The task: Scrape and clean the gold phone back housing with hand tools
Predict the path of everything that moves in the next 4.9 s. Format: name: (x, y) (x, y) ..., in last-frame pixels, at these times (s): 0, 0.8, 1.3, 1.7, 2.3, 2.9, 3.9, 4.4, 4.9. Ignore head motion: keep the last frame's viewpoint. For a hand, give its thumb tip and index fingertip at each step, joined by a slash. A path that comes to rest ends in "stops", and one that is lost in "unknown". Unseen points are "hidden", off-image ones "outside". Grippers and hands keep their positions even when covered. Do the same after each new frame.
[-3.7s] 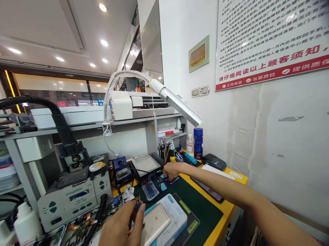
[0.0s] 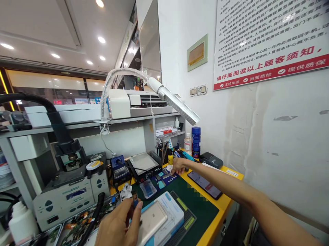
blue-handled metal brush tool: (135, 204) (135, 203) (134, 203) (137, 204) (151, 191) (150, 201) (150, 200) (150, 199) (148, 203)
left hand: (141, 204)/(135, 216) (140, 203)/(137, 212) (139, 203)/(134, 215) (139, 203)/(134, 219) (129, 202)/(128, 212) (138, 243)/(138, 218) outside/(138, 224) outside/(138, 226) outside/(138, 226)
right hand: (170, 173)/(172, 173) (163, 185)/(166, 183) (163, 184)/(164, 182) (137, 211)/(140, 206) (147, 189)/(150, 195) (147, 196)/(150, 198) (146, 195)/(148, 197) (147, 195)/(149, 197) (144, 199)/(147, 202)

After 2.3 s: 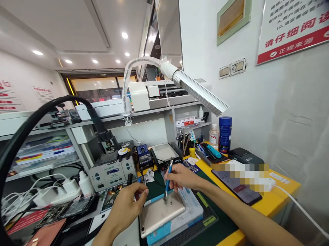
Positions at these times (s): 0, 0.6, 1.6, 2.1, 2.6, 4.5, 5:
blue-handled metal brush tool: (168, 180) (168, 189) (168, 189) (168, 188) (165, 191) (164, 194) (166, 192)
left hand: (148, 186)/(148, 194) (156, 222)/(157, 201) (155, 229)/(157, 206) (155, 227)/(157, 208) (155, 227)/(157, 208) unknown
right hand: (164, 179)/(168, 184) (165, 185)/(168, 187) (164, 183)/(166, 186) (164, 183)/(166, 186) (161, 187)/(165, 190) (160, 189)/(162, 197) (161, 189)/(163, 195)

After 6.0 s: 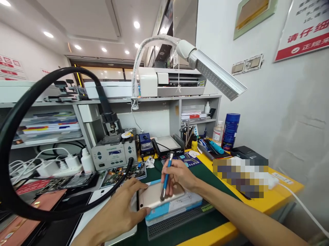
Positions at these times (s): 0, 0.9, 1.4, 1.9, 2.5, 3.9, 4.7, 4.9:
left hand: (148, 206)/(149, 190) (147, 200)/(150, 187) (148, 200)/(150, 187) (148, 199)/(150, 187) (148, 198)/(150, 186) (147, 200)/(149, 186) (149, 198)/(151, 187) (150, 195)/(151, 185)

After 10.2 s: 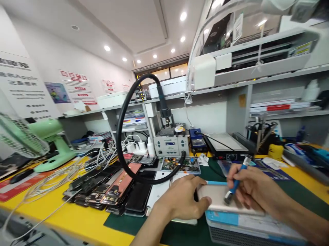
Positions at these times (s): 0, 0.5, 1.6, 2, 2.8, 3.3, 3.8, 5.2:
left hand: (211, 203)/(208, 184) (212, 203)/(208, 183) (209, 200)/(209, 186) (209, 196)/(209, 186) stops
right hand: (231, 172)/(232, 179) (233, 171)/(229, 180) (223, 177)/(228, 185) (231, 180)/(241, 188) (231, 179)/(239, 184) (233, 180)/(240, 185) (233, 180)/(241, 185) (236, 182)/(244, 188)

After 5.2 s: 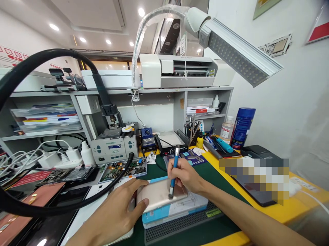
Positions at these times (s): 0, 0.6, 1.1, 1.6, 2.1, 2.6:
right hand: (169, 175)/(174, 179) (167, 174)/(171, 178) (164, 172)/(169, 177) (161, 175)/(166, 183) (163, 178)/(166, 184) (162, 181)/(166, 187)

